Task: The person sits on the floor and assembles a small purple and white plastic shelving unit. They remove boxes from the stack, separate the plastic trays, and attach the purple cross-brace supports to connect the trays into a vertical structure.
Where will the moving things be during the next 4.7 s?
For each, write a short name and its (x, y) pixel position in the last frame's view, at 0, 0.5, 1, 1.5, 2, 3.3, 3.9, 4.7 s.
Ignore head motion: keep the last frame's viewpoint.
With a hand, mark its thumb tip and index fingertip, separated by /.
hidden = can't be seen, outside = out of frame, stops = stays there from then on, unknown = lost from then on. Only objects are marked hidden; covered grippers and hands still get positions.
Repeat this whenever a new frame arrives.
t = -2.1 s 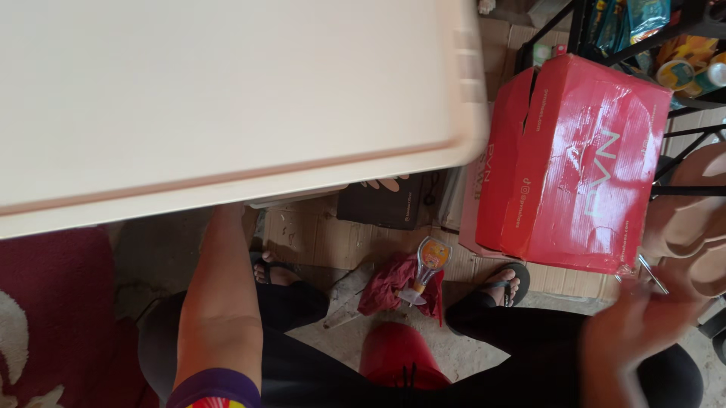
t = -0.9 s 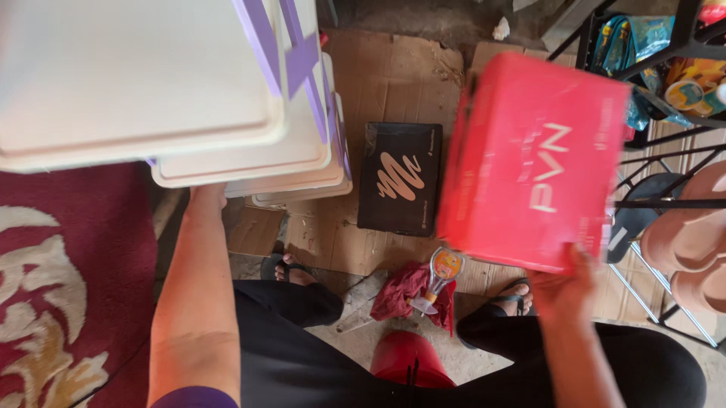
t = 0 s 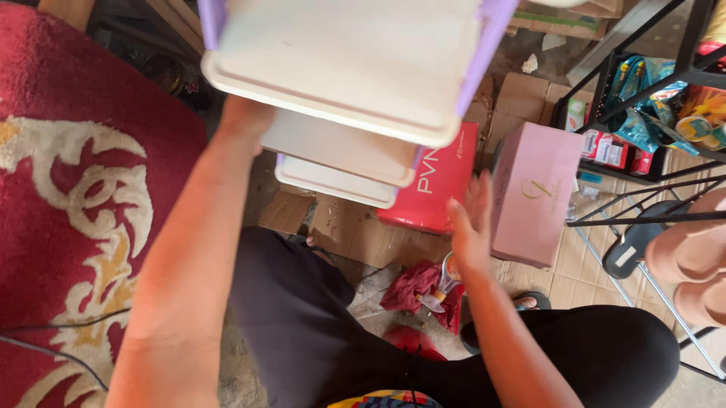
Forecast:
purple and white shelving unit: (346, 91) (454, 176) (452, 210) (343, 151) (309, 118) (292, 148) stops
stack of boxes with pink shoe box on top: (533, 195) (533, 195) (533, 195) (533, 195) (533, 195) (533, 195) (524, 191) (562, 221)
white plastic tray: hidden hidden hidden hidden hidden (281, 118) (164, 165) (164, 165)
left hand: (280, 81)/(277, 66) (380, 175)/(366, 194) (361, 200)/(348, 214) (269, 174)/(273, 192) (244, 143)/(245, 139) (296, 166)/(291, 163) (491, 214)/(483, 204) (510, 210)/(514, 222)
right hand: (452, 206)/(486, 179) (526, 203)/(575, 163) (515, 268)/(566, 232) (416, 178)/(447, 140) (400, 138)/(397, 109) (445, 199)/(454, 172) (516, 266)/(507, 258) (575, 242)/(557, 227)

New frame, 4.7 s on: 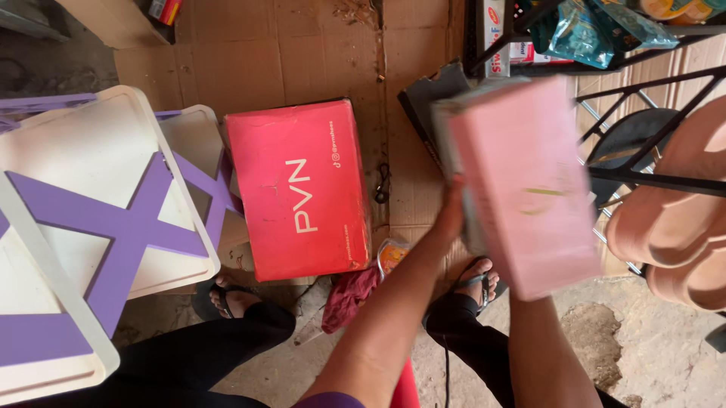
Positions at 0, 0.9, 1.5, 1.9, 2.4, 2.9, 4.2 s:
purple and white shelving unit: (113, 221) (113, 221) (113, 221) (113, 221) (113, 221) (113, 221) (418, 107)
red PVN shoe box: (297, 190) (317, 185) (338, 95) (329, 3) outside outside outside
stack of boxes with pink shoe box on top: (522, 187) (561, 194) stops
black shoe box with scribble logo: hidden hidden hidden hidden (374, 105) (346, 82) hidden
white plastic tray: outside outside outside outside outside outside (422, 61)
left hand: (458, 173)/(471, 178) (277, 243)/(289, 237) (316, 161)/(333, 153) (307, 123)/(321, 118) (319, 95)/(334, 91) (353, 224)/(354, 214) (303, 214)/(302, 184)
right hand: (544, 207)/(520, 186) (401, 199)/(390, 197) (446, 155)/(419, 140) (407, 105)/(410, 102) (409, 80)/(410, 76) (356, 115)/(362, 115) (448, 157)/(446, 137)

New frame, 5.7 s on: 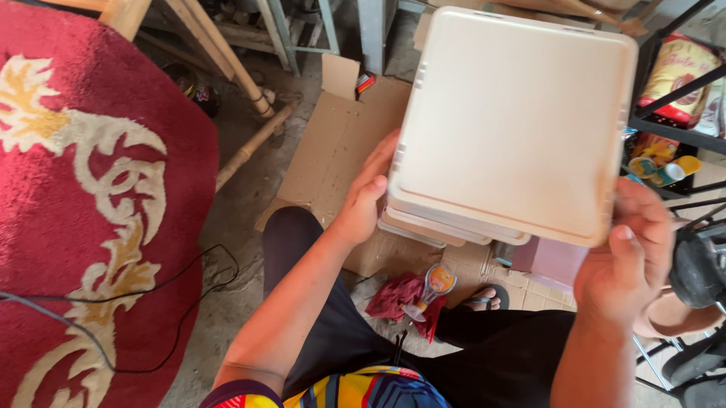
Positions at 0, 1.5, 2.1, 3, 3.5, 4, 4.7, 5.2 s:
purple and white shelving unit: (488, 164) (512, 165) (476, 160) (446, 147) (449, 138) (442, 145) (436, 163) (460, 169)
white plastic tray: (513, 125) (559, 128) (500, 117) (470, 94) (475, 81) (468, 95) (450, 131) (496, 137)
left hand: (386, 181)/(402, 139) (457, 168)/(457, 135) (397, 179)/(381, 133) (510, 188)/(531, 158) (496, 176)/(516, 152) (484, 208)/(507, 167) (592, 72)/(566, 71) (523, 27)/(499, 10)
right hand: (616, 230)/(634, 193) (490, 187)/(479, 159) (637, 217)/(625, 187) (518, 182)/(534, 149) (507, 172)/(522, 144) (556, 153)/(564, 120) (550, 141)/(517, 146) (601, 128)/(561, 132)

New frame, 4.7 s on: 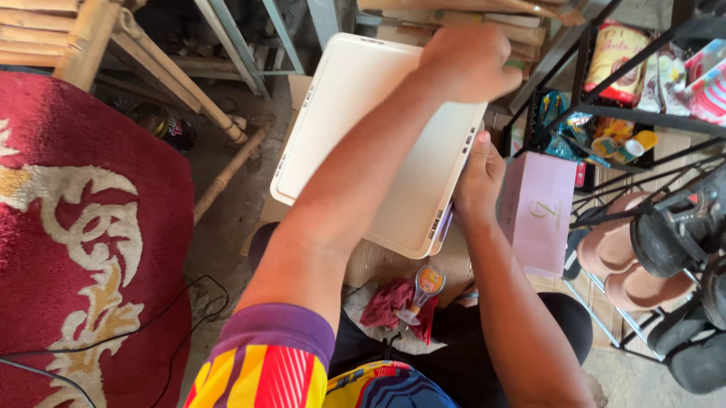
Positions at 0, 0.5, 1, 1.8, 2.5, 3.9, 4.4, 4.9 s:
purple and white shelving unit: (386, 170) (409, 173) (409, 197) (410, 193) (433, 192) (440, 207) (430, 209) (455, 216)
white plastic tray: (380, 145) (423, 145) (435, 165) (459, 109) (479, 92) (457, 98) (446, 105) (497, 80)
purple cross brace: hidden hidden hidden (404, 199) (433, 195) (470, 220) (469, 219) (486, 232)
left hand: (513, 68)/(491, 68) (437, 34)/(418, 17) (319, 109)/(351, 137) (344, 115)/(360, 118) (367, 118)/(401, 85) (619, 183)/(570, 170) (616, 175)/(564, 162) outside/(656, 102)
right hand: (486, 138)/(458, 145) (531, 120)/(498, 127) (540, 94)/(533, 80) (503, 193)/(483, 166) (538, 174)/(605, 150) (526, 207)/(511, 189) (519, 205)/(501, 196) (521, 195)/(502, 191)

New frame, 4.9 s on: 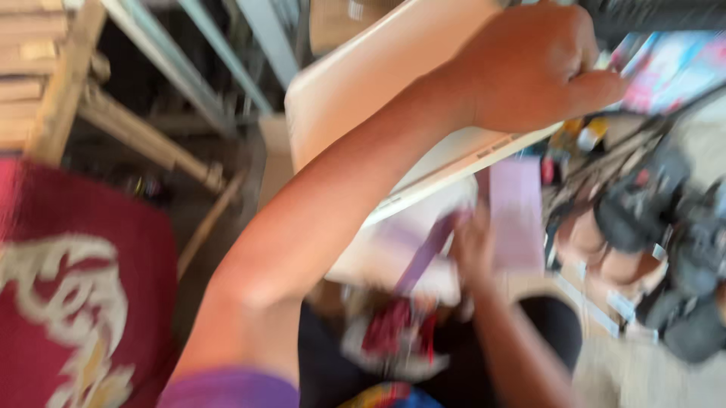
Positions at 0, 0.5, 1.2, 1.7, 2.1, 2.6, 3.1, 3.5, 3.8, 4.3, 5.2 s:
purple and white shelving unit: (403, 227) (373, 218) (375, 210) (348, 197) (361, 177) (362, 171) (329, 166) (330, 167) (325, 173) (323, 174) (323, 181)
white plastic tray: (414, 102) (359, 137) (395, 152) (335, 109) (359, 90) (354, 86) (300, 88) (328, 96) (315, 105) (316, 113) (316, 101)
purple cross brace: (437, 238) (445, 229) (430, 250) (467, 229) (471, 239) (463, 232) (438, 230) (411, 230) (421, 242) (416, 246) (379, 264)
left hand: (604, 111)/(545, 103) (511, 178)/(493, 143) (314, 199)/(298, 179) (279, 175)/(277, 182) (293, 149)/(291, 153) (292, 147)/(291, 154) (256, 151)/(261, 162) (259, 150)/(259, 154) (252, 150)/(250, 153) (252, 150)/(251, 155) (257, 180)/(252, 174)
right hand: (460, 199)/(446, 198) (492, 189)/(480, 187) (472, 197)/(462, 189) (496, 217)/(488, 216) (500, 232)/(492, 226) (502, 225)/(494, 216) (475, 219)/(466, 214) (447, 221)/(440, 218) (452, 234)/(448, 229) (441, 235)/(442, 232) (356, 202)/(372, 173)

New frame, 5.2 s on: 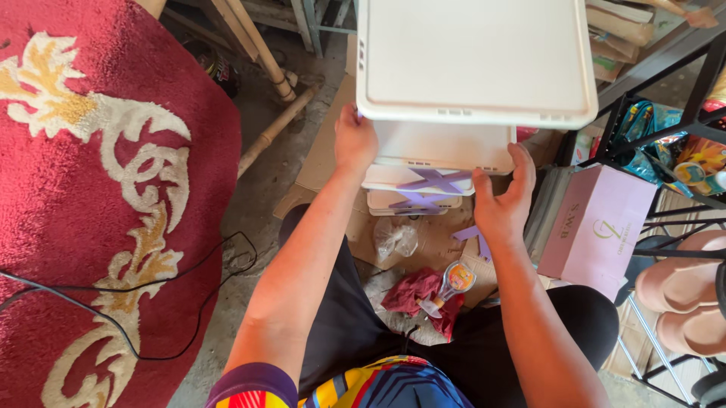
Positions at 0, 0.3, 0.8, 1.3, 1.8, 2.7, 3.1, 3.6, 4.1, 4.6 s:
purple and white shelving unit: (442, 136) (464, 150) (436, 164) (436, 164) (438, 164) (418, 171) (417, 161) (396, 136) (376, 122) (382, 124)
white plastic tray: (474, 40) (511, 81) (514, 102) (508, 117) (513, 122) (557, 159) (559, 144) (592, 214) (483, 213) (463, 213)
left hand: (365, 113)/(359, 105) (385, 146)/(373, 125) (413, 178)/(374, 145) (427, 169)/(411, 142) (414, 167)/(409, 143) (392, 195)/(361, 159) (380, 179)/(379, 168) (331, 135)/(333, 134) (317, 125)/(312, 127) (320, 133)/(321, 136)
right hand: (478, 172)/(512, 145) (459, 216)/(460, 150) (497, 194)/(488, 153) (460, 200)/(443, 182) (466, 204)/(456, 175) (523, 251)/(507, 226) (512, 257)/(504, 225) (596, 285)/(597, 262) (516, 234)/(515, 231) (511, 233)/(540, 226)

